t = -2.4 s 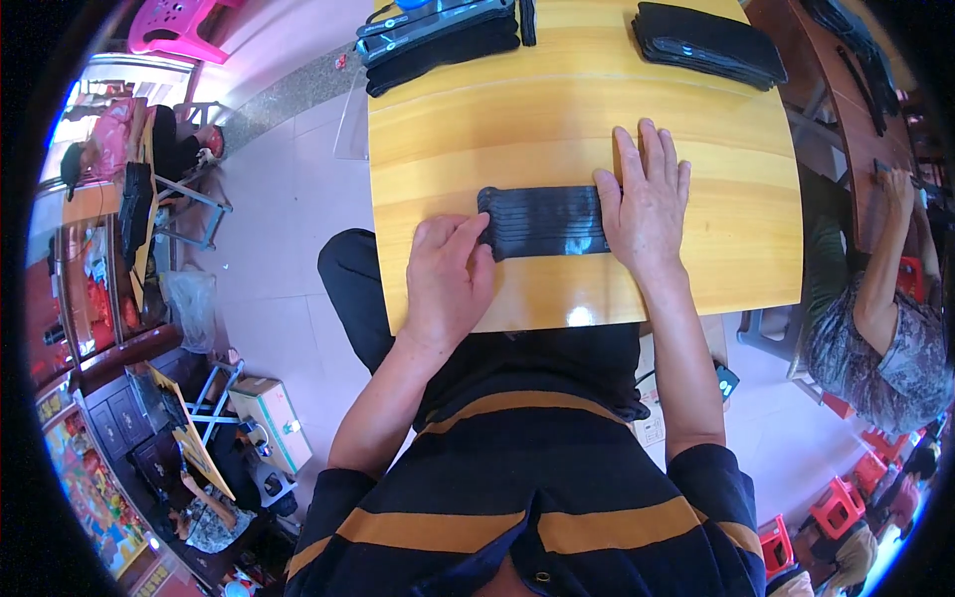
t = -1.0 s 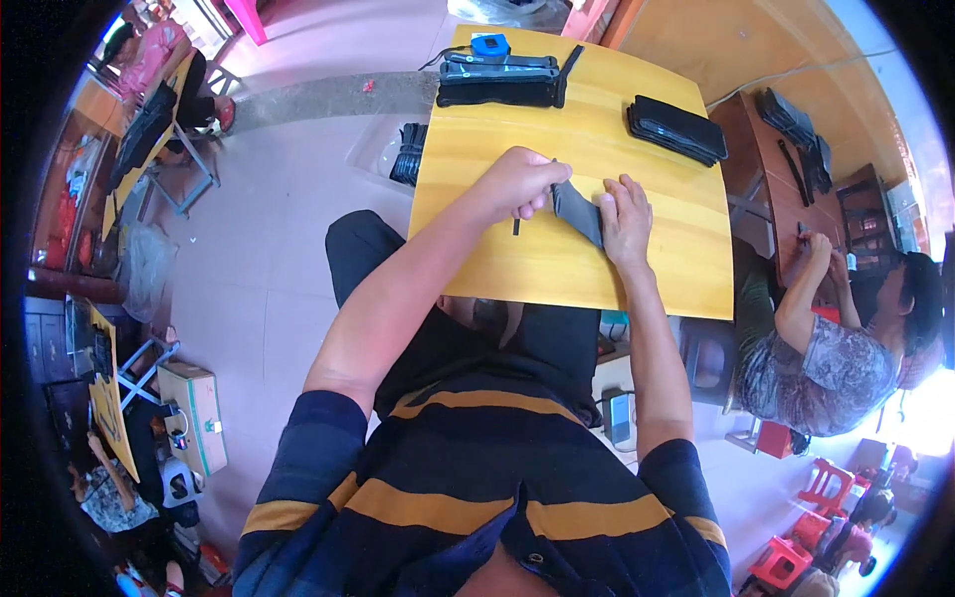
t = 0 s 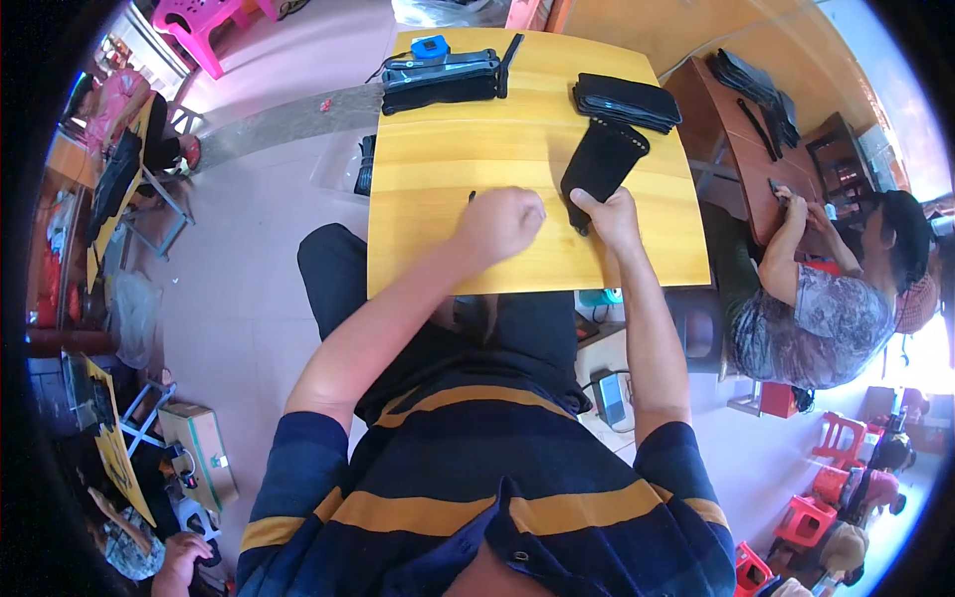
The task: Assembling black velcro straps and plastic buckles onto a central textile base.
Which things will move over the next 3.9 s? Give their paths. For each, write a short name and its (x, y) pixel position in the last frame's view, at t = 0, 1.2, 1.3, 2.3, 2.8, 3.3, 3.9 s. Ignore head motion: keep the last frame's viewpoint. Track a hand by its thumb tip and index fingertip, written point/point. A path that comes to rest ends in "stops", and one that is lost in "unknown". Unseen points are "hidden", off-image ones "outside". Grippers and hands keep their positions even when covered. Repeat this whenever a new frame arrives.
black ribbed textile base: (600, 169) (667, 195) (665, 196) (590, 218) (577, 222) (570, 226) (641, 80)
left hand: (537, 212)/(533, 206) (577, 283)/(582, 243) (575, 270)/(578, 231) (542, 228)/(542, 226) (531, 211)/(519, 222) (538, 209)/(532, 211) (585, 62)/(612, 54)
right hand: (570, 193)/(573, 198) (659, 194)/(654, 186) (656, 194)/(651, 186) (638, 200)/(641, 183) (629, 220)/(631, 216) (618, 232)/(628, 235) (683, 101)/(685, 89)

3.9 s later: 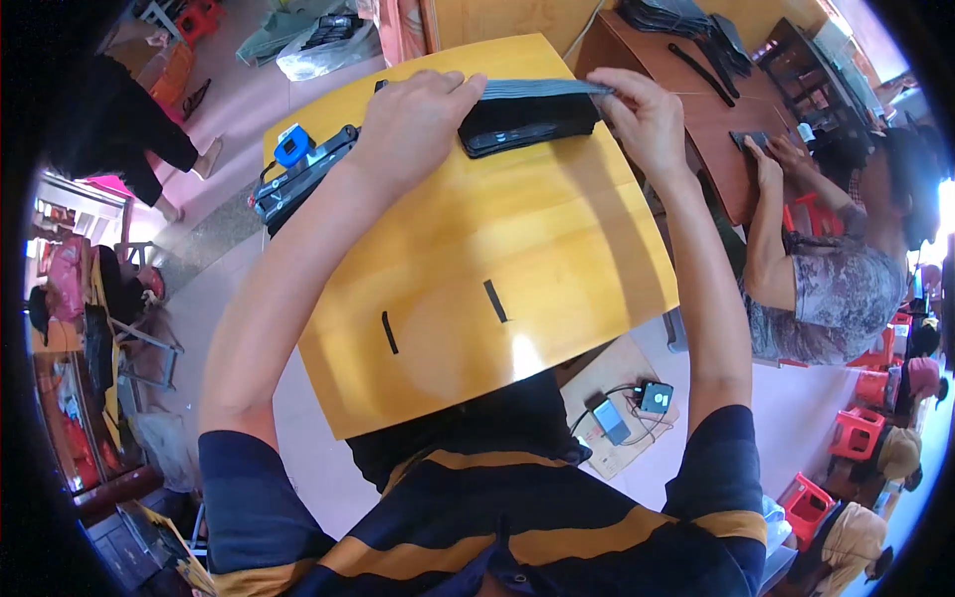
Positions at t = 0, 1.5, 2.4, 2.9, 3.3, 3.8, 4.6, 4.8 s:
black ribbed textile base: (537, 88) (532, 125) (526, 115) (509, 77) stops
narrow black velcro strap bundle: (374, 129) (374, 129) (374, 129) (374, 129) (374, 129) (417, 128) (433, 436) (447, 512)
left hand: (448, 110)/(479, 81) (525, 157)/(515, 96) (527, 171)/(525, 99) (371, 317)/(346, 275) (360, 329)/(341, 301) (364, 326)/(348, 304) (437, 439)/(420, 412) (449, 470)/(442, 447)
right hand: (598, 99)/(595, 81) (580, 119)/(586, 107) (560, 137)/(546, 158) (537, 85)/(534, 113) (410, 114)/(431, 126) (420, 111)/(444, 116) (512, 349)/(483, 370) (514, 479)/(518, 465)

